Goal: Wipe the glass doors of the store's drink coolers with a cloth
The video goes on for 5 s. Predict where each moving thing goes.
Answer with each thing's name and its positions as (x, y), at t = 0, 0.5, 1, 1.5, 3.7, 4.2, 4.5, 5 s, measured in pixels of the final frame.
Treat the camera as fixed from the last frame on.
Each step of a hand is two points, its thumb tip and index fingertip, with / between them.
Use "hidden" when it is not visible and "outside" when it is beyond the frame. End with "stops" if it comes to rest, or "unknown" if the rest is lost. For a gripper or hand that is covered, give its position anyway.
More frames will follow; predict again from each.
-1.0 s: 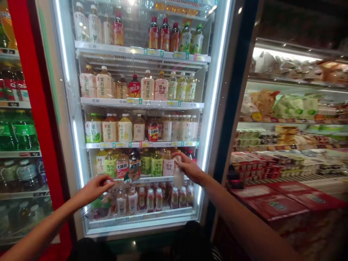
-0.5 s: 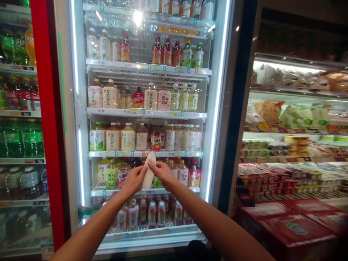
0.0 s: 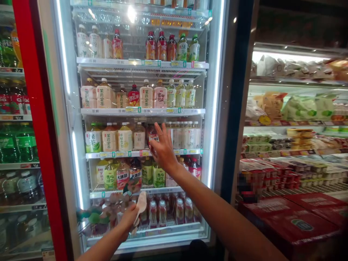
white wiping cloth: (144, 185) (143, 197) (148, 175) (152, 146) hidden hidden hidden (153, 139)
right hand: (152, 147)/(150, 149) (142, 182)/(148, 183) (147, 166)/(146, 166) (148, 159)/(145, 148) unknown

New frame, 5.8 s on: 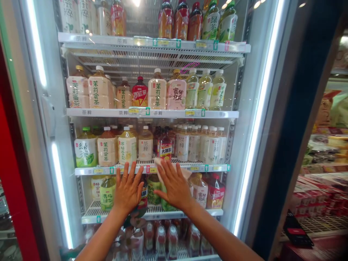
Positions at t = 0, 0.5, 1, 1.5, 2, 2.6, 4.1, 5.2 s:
white wiping cloth: (172, 173) (165, 192) (166, 179) (178, 142) (174, 171) (168, 208) (161, 199) (167, 148)
right hand: (152, 188)/(158, 164) (147, 207)/(151, 185) (145, 195)/(151, 173) (153, 157)/(167, 133) (156, 183)/(164, 163) (157, 224)/(155, 203) (145, 211)/(147, 191) (142, 165)/(156, 141)

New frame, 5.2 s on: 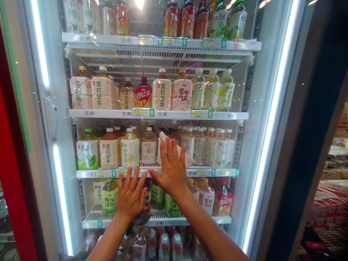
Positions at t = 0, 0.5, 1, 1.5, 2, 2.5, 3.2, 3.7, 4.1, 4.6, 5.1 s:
white wiping cloth: (173, 151) (171, 187) (168, 181) (175, 149) (169, 217) (169, 163) (169, 153) (177, 160) (174, 186) (180, 156) (168, 200)
right hand: (146, 168)/(161, 143) (150, 199)/(157, 176) (146, 198)/(156, 175) (150, 166)/(164, 142) (151, 225)/(154, 204) (143, 180)/(156, 155) (142, 171)/(159, 147) (154, 176)/(169, 154) (152, 200)/(161, 179) (155, 171)/(171, 149) (149, 212)/(156, 189)

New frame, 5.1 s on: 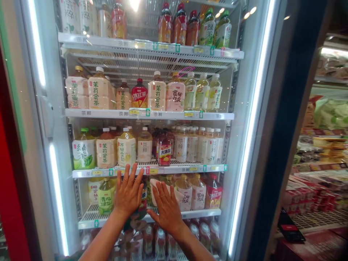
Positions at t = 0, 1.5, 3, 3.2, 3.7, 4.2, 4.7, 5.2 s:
white wiping cloth: (164, 194) (140, 177) (188, 193) (182, 192) (172, 198) (173, 170) (169, 199) (165, 200)
left hand: (142, 183)/(143, 169) (116, 158)/(111, 139) (160, 161)/(161, 144) (155, 184)/(155, 168) (153, 187)/(153, 173) (150, 199)/(151, 186) stops
right hand: (147, 207)/(153, 184) (138, 205)/(125, 182) (172, 209)/(176, 186) (165, 201)/(170, 182) (159, 206)/(163, 192) (153, 183)/(162, 163) (152, 213)/(161, 191) (147, 216)/(157, 194)

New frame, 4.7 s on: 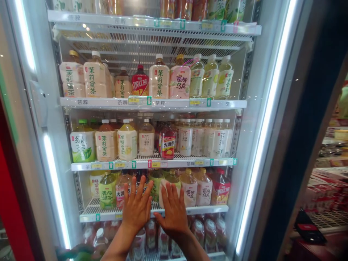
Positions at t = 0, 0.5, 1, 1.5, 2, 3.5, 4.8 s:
white wiping cloth: (172, 194) (167, 194) (177, 163) (180, 190) (188, 194) (171, 197) (175, 176)
right hand: (153, 208)/(163, 186) (148, 211)/(159, 188) (158, 179)/(165, 158) (165, 199)/(173, 180) (172, 205)/(181, 191) (153, 217)/(163, 192) (153, 191)/(164, 167)

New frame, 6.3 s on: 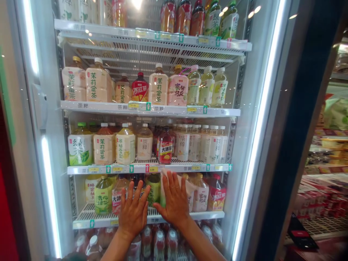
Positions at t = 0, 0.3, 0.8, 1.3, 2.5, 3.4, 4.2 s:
white wiping cloth: (176, 186) (166, 198) (135, 206) (124, 131) (128, 115) (162, 100) (191, 106)
left hand: (148, 201)/(149, 187) (144, 204)/(147, 188) (107, 189)/(108, 170) (88, 172)/(88, 153) (94, 159)/(92, 139) (118, 155)/(120, 135) (154, 150)/(161, 130)
right hand: (152, 204)/(164, 178) (148, 220)/(154, 193) (125, 235)/(120, 204) (102, 163)/(100, 127) (116, 151)/(107, 117) (140, 134)/(141, 95) (169, 137)/(174, 99)

